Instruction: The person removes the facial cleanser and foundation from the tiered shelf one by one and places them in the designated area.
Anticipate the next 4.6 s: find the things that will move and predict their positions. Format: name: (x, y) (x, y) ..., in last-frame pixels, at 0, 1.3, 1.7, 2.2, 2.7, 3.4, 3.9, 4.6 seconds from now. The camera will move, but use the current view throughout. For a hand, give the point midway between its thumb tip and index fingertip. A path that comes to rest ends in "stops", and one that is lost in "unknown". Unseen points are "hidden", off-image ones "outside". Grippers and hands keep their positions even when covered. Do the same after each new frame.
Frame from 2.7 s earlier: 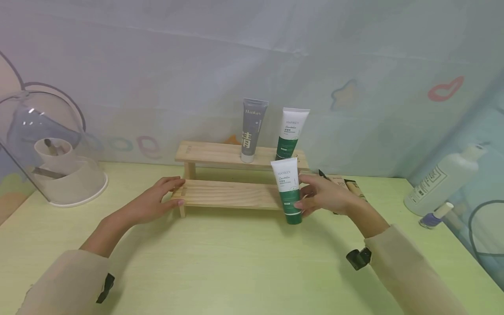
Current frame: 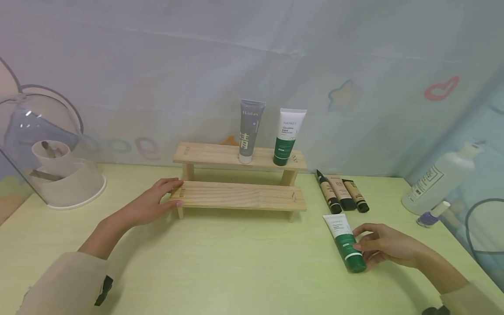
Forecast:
right hand: (345, 236) (350, 225) (341, 218) (330, 211) (315, 202) (286, 185) (266, 169) (251, 152)

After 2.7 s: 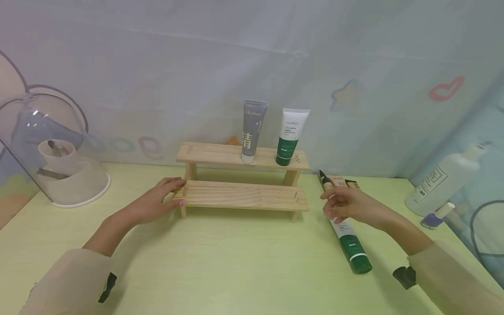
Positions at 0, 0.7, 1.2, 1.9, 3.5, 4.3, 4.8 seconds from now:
gray cleanser tube: (252, 131) (252, 131) (252, 131) (252, 130) (255, 133) (261, 147) (266, 161)
right hand: (318, 202) (289, 185) (268, 169) (253, 152) (250, 147) (257, 159) (264, 174)

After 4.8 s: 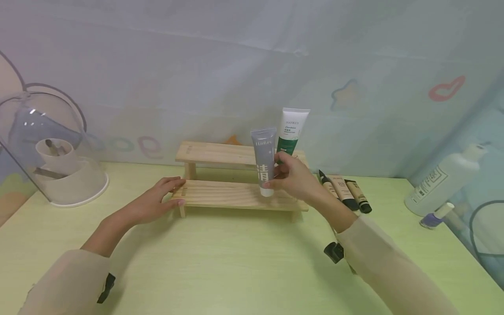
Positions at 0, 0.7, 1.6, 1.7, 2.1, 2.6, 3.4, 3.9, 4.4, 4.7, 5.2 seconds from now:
gray cleanser tube: (265, 161) (278, 173) (329, 190) (335, 192) (358, 205) (374, 234) (371, 243) stops
right hand: (263, 174) (277, 184) (323, 199) (329, 201) (350, 211) (368, 236) (364, 243) (362, 242) (366, 241) (368, 237) (366, 225)

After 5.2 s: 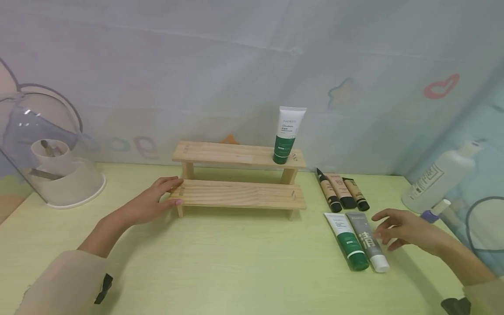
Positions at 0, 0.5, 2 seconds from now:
right hand: (364, 222) (350, 206) (295, 165)

